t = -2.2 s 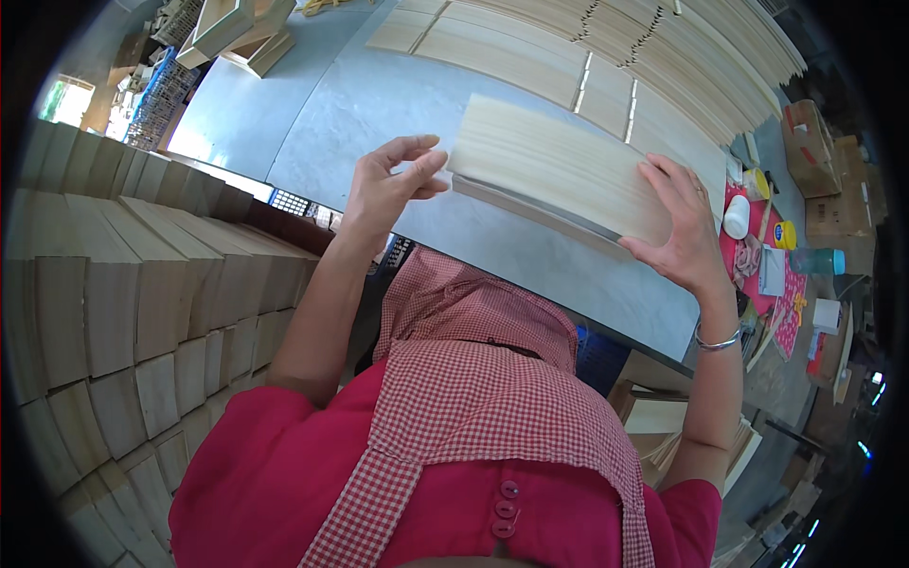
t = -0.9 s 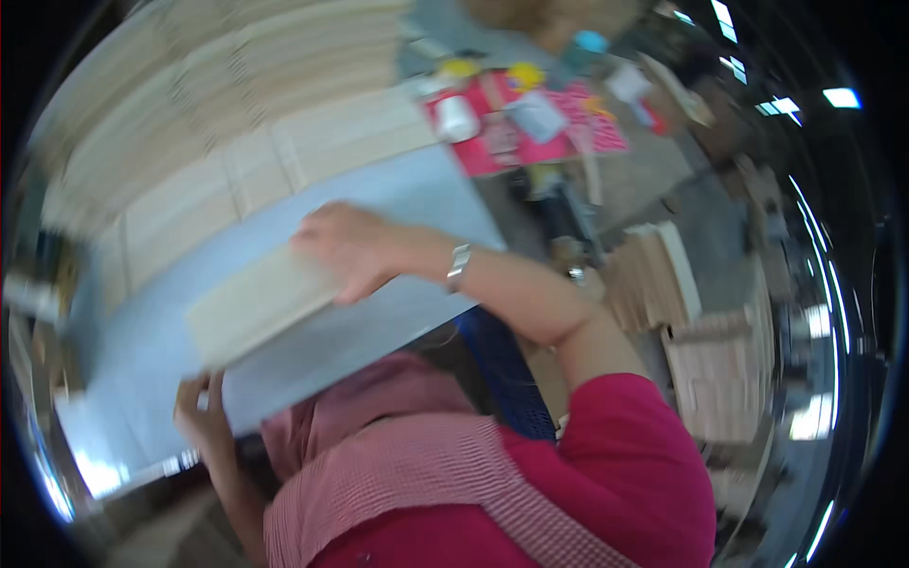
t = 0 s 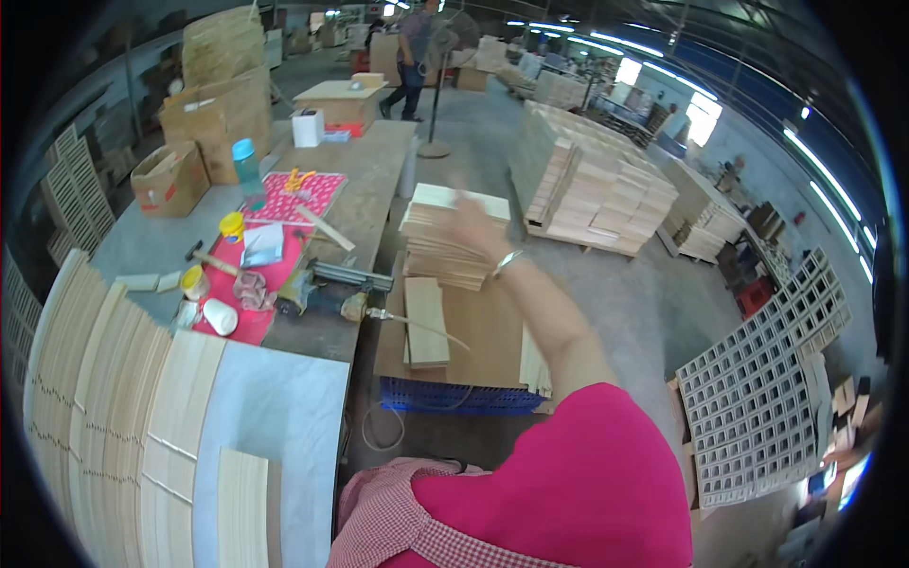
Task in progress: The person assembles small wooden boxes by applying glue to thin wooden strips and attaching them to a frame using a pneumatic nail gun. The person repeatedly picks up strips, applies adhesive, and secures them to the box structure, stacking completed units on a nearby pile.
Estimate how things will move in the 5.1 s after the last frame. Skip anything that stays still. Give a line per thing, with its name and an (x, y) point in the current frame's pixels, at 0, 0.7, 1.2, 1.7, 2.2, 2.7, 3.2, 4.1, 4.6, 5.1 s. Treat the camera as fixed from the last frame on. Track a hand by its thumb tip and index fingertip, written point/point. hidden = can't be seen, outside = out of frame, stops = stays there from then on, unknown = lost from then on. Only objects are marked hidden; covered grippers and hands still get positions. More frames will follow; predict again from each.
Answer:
right hand: (444, 219)/(455, 188) (592, 224)/(612, 210) (591, 220)/(611, 203) (589, 225)/(603, 212) (579, 234)/(598, 219) (567, 224)/(587, 206) (574, 217)/(594, 202) (583, 230)/(606, 209) (569, 226)/(586, 204) (571, 210)/(583, 198)

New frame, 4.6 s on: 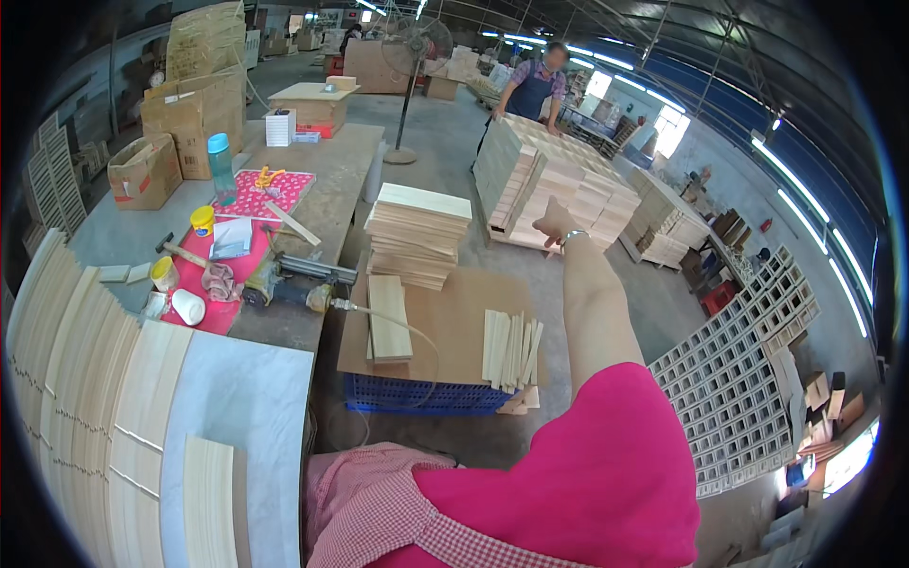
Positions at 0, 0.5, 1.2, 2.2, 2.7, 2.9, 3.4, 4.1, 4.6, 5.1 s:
right hand: (535, 223)/(553, 203) (537, 207)/(550, 198) (529, 204)/(547, 181) (521, 260)/(540, 237) (518, 317)/(524, 304) (511, 326)/(519, 311) (516, 248)/(533, 231) (474, 270)/(481, 242) (468, 274)/(476, 246) (471, 319)/(473, 297)

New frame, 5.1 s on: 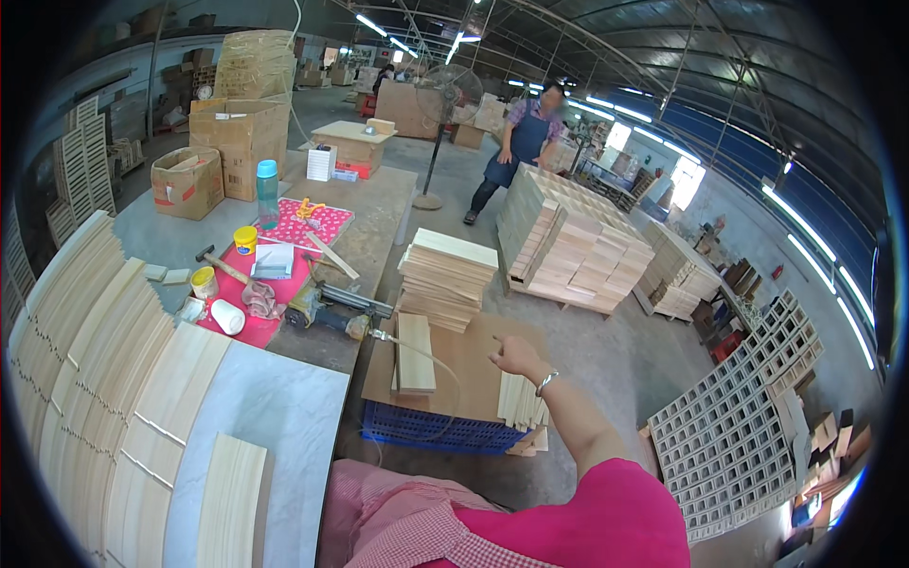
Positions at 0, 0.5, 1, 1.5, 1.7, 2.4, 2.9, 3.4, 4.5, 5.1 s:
right hand: (492, 359)/(495, 340) (448, 319)/(446, 302) (421, 398)/(419, 382) (416, 408)/(413, 394) (418, 412)/(414, 397) (582, 281)/(600, 266) (582, 276)/(598, 261) (573, 269)/(589, 251) (531, 306)/(539, 280) (526, 294)/(539, 267)

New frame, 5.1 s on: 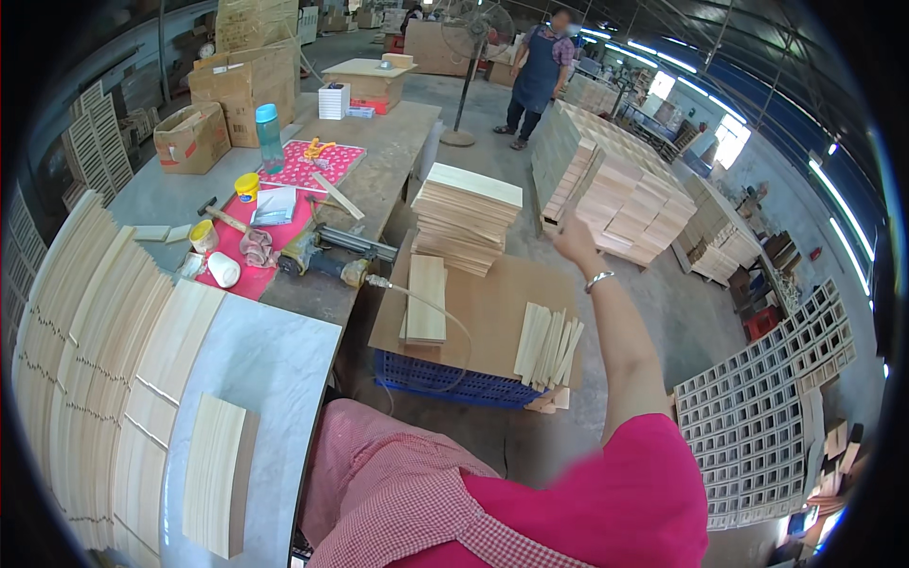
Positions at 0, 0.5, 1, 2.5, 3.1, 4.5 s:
left hand: outside outside outside (339, 457)/(342, 443) (332, 479)/(336, 463) outside
right hand: (547, 238)/(563, 207) (452, 350)/(451, 309) (353, 468)/(324, 444) (340, 456)/(336, 455) (324, 479)/(323, 477) (282, 545)/(280, 539)

